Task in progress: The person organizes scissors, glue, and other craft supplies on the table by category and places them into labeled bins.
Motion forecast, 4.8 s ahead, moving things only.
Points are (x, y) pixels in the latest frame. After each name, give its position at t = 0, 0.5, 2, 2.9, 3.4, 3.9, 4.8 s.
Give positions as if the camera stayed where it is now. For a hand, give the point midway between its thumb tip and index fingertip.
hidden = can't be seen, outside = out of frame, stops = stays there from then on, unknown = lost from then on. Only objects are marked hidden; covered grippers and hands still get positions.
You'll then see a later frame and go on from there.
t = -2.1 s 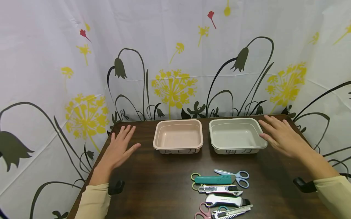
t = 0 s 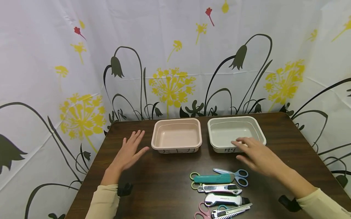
teal utility knife: (214, 179) (214, 179) (211, 177) (195, 140) (185, 142) (182, 144) hidden
left hand: (140, 139) (147, 139) (151, 138) stops
right hand: (226, 150) (211, 176) (209, 175) (193, 141) (183, 140) (178, 142) (171, 147)

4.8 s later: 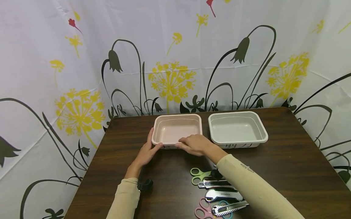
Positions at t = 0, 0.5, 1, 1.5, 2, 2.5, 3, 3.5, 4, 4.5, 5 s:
silver utility knife with black ribbed grip: (232, 207) (232, 207) (232, 207) (232, 207) (232, 207) (230, 209) (231, 210) (233, 212) (225, 187) (212, 163) (201, 142)
right hand: (171, 143) (172, 141) (180, 144) (204, 169) (222, 202) (224, 204) (224, 205) (225, 207) (219, 186) (206, 161) (196, 141)

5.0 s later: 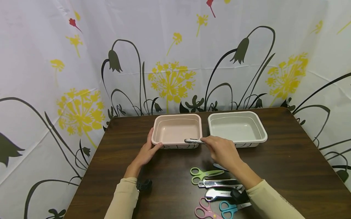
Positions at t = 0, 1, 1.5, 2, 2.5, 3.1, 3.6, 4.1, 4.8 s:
silver utility knife with black ribbed grip: (201, 142) (186, 140) hidden hidden hidden hidden hidden hidden hidden
right hand: (196, 141) (181, 139) (178, 140) (171, 140) (172, 144) (172, 138) (180, 146) (201, 170) (216, 192)

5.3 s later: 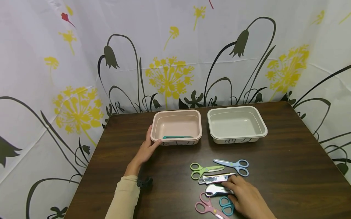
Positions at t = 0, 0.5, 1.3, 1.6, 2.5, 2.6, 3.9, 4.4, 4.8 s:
white utility knife with black end: (225, 190) (225, 190) (226, 189) (221, 180) (198, 143) (195, 142) (179, 136) (179, 136) (175, 137)
right hand: (217, 189) (217, 188) (219, 187) (213, 178) (192, 145) (189, 142) (173, 136) (171, 136) (168, 136)

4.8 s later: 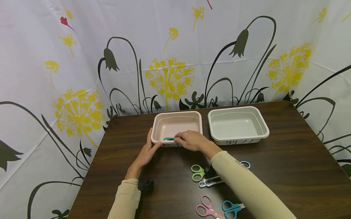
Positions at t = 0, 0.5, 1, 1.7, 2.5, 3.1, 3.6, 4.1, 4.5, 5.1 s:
right hand: (168, 138) (169, 140) (169, 141) (177, 142) (205, 166) (211, 177) (212, 177) (212, 178) (213, 178) (211, 174)

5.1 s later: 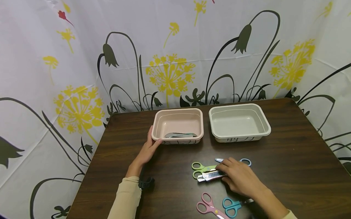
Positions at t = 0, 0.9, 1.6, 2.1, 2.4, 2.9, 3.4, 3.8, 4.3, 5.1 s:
white and silver utility knife with black slider: (218, 174) (197, 144) (186, 135) (182, 134) stops
right hand: (212, 171) (192, 144) (179, 134) (175, 134) (175, 133) (177, 133) (173, 133) (173, 135) (179, 136) (212, 157)

